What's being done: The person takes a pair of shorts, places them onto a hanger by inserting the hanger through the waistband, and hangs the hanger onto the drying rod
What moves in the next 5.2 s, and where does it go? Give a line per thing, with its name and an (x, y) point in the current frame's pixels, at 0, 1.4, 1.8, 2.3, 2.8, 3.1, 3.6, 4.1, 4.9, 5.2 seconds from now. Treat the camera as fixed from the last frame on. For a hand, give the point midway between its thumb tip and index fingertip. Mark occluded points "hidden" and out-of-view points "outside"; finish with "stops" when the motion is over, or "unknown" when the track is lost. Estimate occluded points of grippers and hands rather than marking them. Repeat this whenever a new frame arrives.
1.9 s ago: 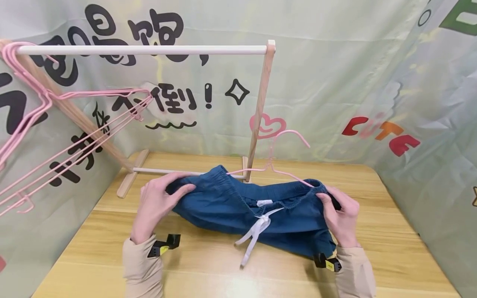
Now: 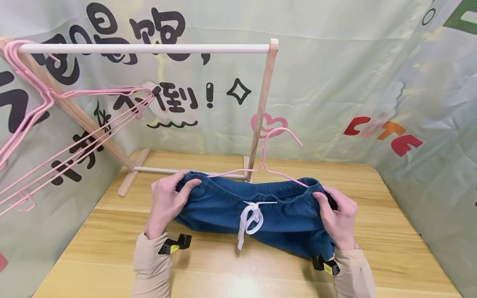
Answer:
blue shorts with white drawstring: (253, 215) (230, 198) (220, 195) (217, 194) (214, 192) (206, 189) (182, 179) (159, 173) (125, 158) (121, 152)
pink plastic hanger: (263, 168) (231, 145) (220, 141) (216, 138) (213, 137) (205, 134) (175, 118) (143, 98) (97, 73) (92, 68)
left hand: (201, 180) (170, 167) (158, 165) (155, 164) (151, 165) (140, 163) (100, 157) (59, 147) (14, 136) (15, 134)
right hand: (320, 191) (284, 132) (271, 105) (263, 94) stops

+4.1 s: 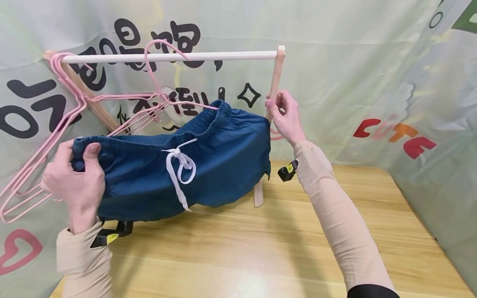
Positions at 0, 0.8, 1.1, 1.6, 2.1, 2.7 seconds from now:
blue shorts with white drawstring: (175, 169) (146, 155) (142, 150) (144, 152) (147, 157) (144, 160)
pink plastic hanger: (162, 101) (125, 79) (120, 76) (126, 82) (136, 92) (135, 97)
left hand: (91, 144) (57, 133) (57, 132) (68, 135) (81, 143) (79, 147)

